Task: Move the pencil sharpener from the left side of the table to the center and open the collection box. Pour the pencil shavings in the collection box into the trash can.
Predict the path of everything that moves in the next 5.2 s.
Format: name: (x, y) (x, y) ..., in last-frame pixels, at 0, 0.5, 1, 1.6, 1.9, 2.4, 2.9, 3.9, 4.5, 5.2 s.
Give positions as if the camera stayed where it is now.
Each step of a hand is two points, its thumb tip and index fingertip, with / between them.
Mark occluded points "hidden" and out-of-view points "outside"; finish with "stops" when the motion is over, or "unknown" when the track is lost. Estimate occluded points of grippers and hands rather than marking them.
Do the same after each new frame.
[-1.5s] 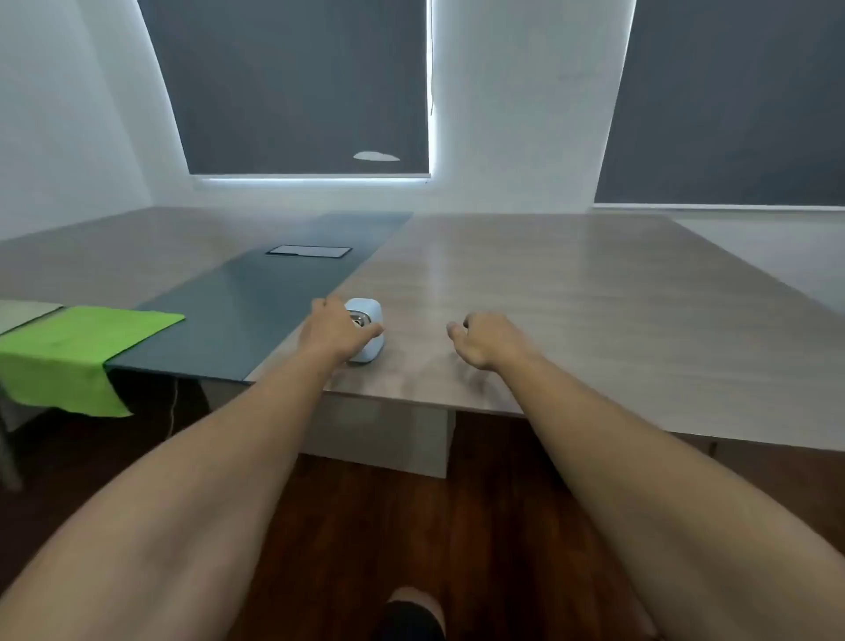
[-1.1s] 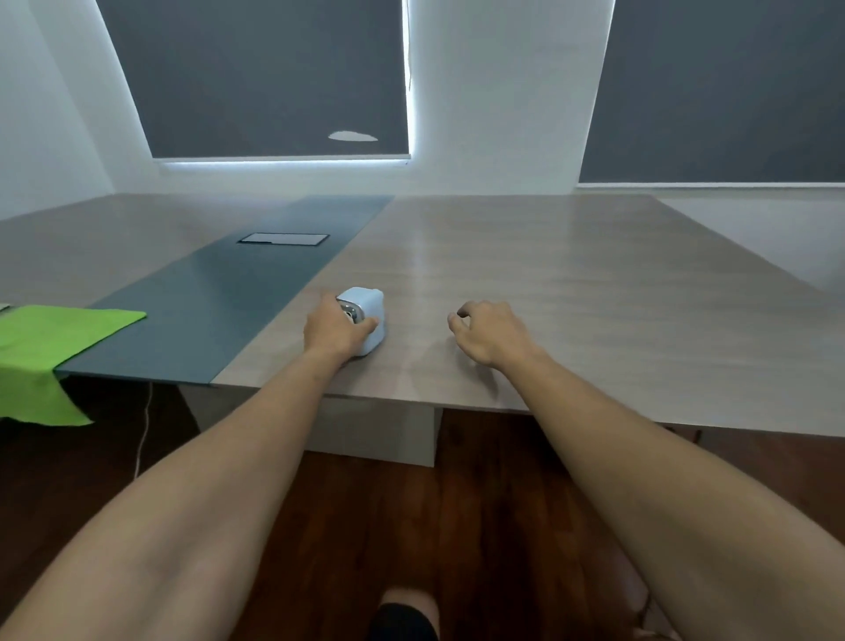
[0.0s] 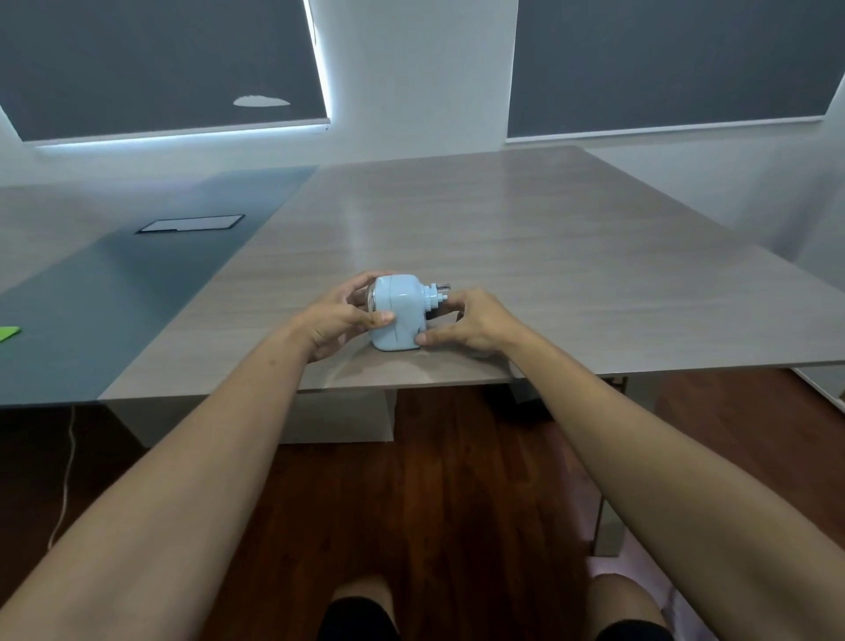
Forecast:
small blue shavings collection box: hidden (425, 331) (479, 320) (579, 313) (757, 361) outside outside outside outside (735, 500)
left hand: (393, 324)/(402, 285) (393, 328)/(402, 286) (404, 325)/(399, 276) (512, 245)/(474, 226) (709, 285)/(665, 274) (839, 464)/(809, 437) (752, 586)/(725, 557) (680, 622)/(671, 583) (699, 618)/(688, 597) (652, 462)/(631, 443)
right hand: (416, 341)/(422, 309) (435, 343)/(429, 309) (499, 336)/(499, 302) (599, 338)/(603, 301) (789, 394)/(796, 351) outside outside outside/(757, 635) outside/(783, 624) (750, 542)/(763, 502)

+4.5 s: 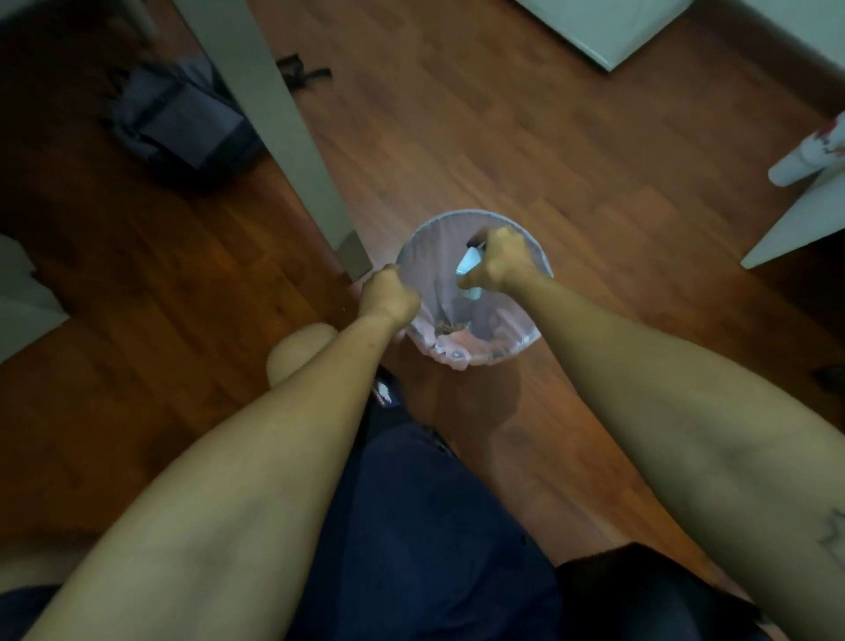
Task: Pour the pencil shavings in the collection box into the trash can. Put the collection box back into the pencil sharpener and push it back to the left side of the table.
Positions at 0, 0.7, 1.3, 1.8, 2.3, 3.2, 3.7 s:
small blue shavings collection box: (470, 267) (322, 139) hidden hidden hidden hidden hidden
left hand: (409, 293)/(401, 278) (115, 144)/(98, 125) unknown
right hand: (460, 282)/(473, 247) (352, 195)/(364, 119) unknown

